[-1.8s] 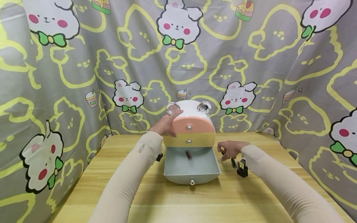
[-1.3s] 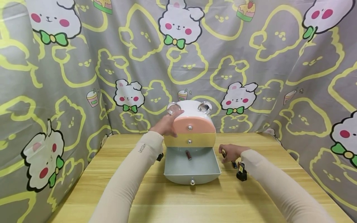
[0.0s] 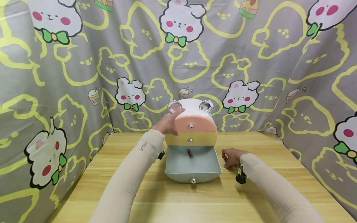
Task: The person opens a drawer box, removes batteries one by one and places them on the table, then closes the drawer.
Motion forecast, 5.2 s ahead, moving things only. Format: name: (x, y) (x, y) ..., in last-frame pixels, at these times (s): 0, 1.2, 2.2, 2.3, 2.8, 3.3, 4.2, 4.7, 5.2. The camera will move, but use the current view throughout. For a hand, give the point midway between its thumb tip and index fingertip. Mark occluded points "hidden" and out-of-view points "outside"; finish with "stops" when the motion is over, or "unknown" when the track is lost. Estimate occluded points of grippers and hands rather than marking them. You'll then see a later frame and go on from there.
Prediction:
right hand: (225, 165) (225, 161) (221, 155) (220, 155) (214, 152) (204, 154) (192, 159) (189, 161) (189, 165)

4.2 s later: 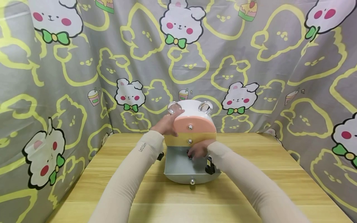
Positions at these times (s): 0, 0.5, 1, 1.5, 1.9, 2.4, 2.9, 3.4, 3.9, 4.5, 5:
red and black battery: (189, 155) hidden hidden hidden hidden hidden hidden (194, 160) (196, 155) (198, 153) (200, 152)
right hand: (191, 160) (188, 162) (188, 166) (189, 167) (190, 167) (190, 166) (192, 168) (195, 165) (198, 163) (202, 161) (204, 161)

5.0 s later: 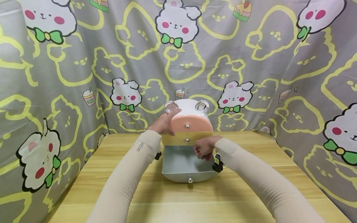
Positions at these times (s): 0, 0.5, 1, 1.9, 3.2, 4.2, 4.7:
red and black battery: (197, 151) (200, 149) (205, 148) (214, 146) (225, 150) (225, 154) (226, 155)
right hand: (201, 159) (202, 157) (208, 155) (215, 152) (224, 155) (225, 158) (226, 160)

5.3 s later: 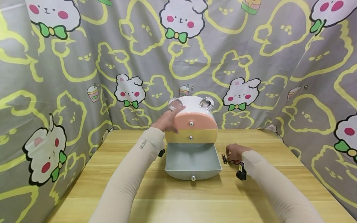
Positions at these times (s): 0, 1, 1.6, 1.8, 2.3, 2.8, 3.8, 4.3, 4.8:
right hand: (229, 160) (226, 156) (223, 158) (221, 160) (216, 167) (205, 181) (192, 185) (191, 183) (190, 179)

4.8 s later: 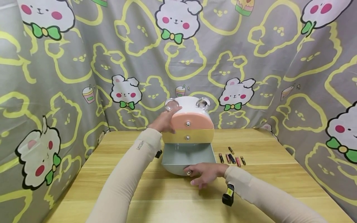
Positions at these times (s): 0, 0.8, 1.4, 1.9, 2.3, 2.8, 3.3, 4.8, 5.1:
gray-green drawer with silver knob: (189, 160) (189, 158) (188, 156) (188, 154) (188, 152) (188, 152) (188, 151) stops
right hand: (187, 179) (186, 174) (186, 170) (185, 165) (185, 162) (184, 161) (185, 158) (185, 155) (185, 154)

